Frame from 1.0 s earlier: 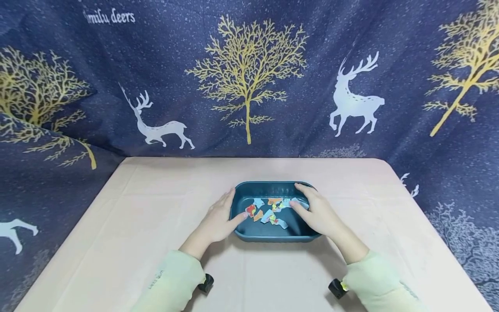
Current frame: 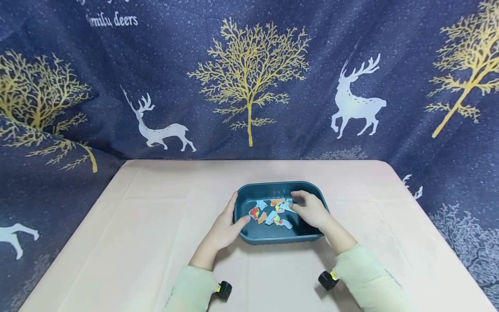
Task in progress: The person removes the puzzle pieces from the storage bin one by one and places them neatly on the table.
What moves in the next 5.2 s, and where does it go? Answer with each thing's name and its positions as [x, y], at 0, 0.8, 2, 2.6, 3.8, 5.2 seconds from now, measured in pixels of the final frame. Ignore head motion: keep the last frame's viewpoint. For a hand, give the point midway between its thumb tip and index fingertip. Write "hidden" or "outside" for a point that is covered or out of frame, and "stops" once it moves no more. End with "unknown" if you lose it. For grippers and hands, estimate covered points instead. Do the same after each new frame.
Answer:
light blue strip puzzle piece: hidden hidden [311, 192] [324, 191] [332, 199] [335, 202]
left hand: [240, 203] [237, 201] [229, 199] stops
right hand: [291, 199] [294, 210] [319, 189] [331, 188] [339, 197] [345, 192]

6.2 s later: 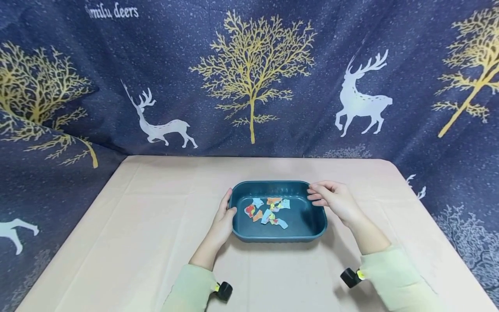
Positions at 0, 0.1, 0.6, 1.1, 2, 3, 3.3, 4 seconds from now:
blue and yellow puzzle piece: [280, 205] [280, 205] [280, 205] [280, 205] [280, 205] [280, 205] [280, 199] [289, 196]
right hand: [310, 185] [307, 186] [289, 191] [284, 195] [283, 204] [285, 203] [287, 197] [298, 194]

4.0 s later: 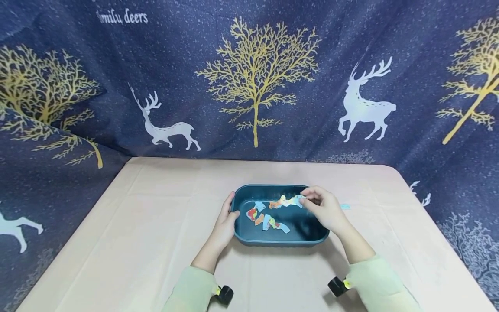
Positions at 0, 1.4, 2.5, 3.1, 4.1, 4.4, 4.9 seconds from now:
blue and yellow puzzle piece: [292, 200] [322, 199] [348, 195] [360, 195] [368, 203] [366, 206] [364, 207]
right hand: [300, 198] [333, 197] [356, 195] [368, 196] [377, 204] stops

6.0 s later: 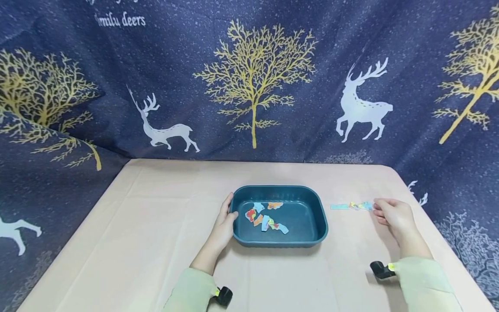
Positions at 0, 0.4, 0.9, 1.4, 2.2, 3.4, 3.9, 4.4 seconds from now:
right hand: [376, 202] [375, 198] [359, 192] [341, 191] [313, 190] [275, 203] [273, 220] [277, 228]

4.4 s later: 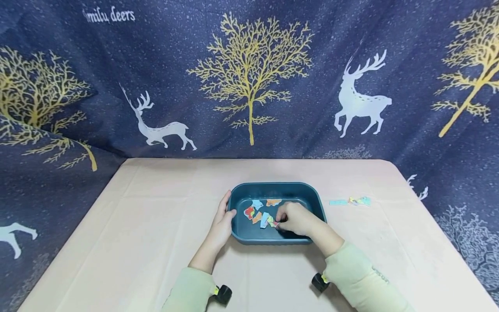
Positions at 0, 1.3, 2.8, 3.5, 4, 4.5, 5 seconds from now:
blue and red puzzle piece: [278, 224] [276, 214] [314, 201] [341, 200] [359, 200] [377, 199] [388, 200]
right hand: [276, 225] [279, 208] [320, 192] [347, 193] [369, 191] [385, 191] [397, 193]

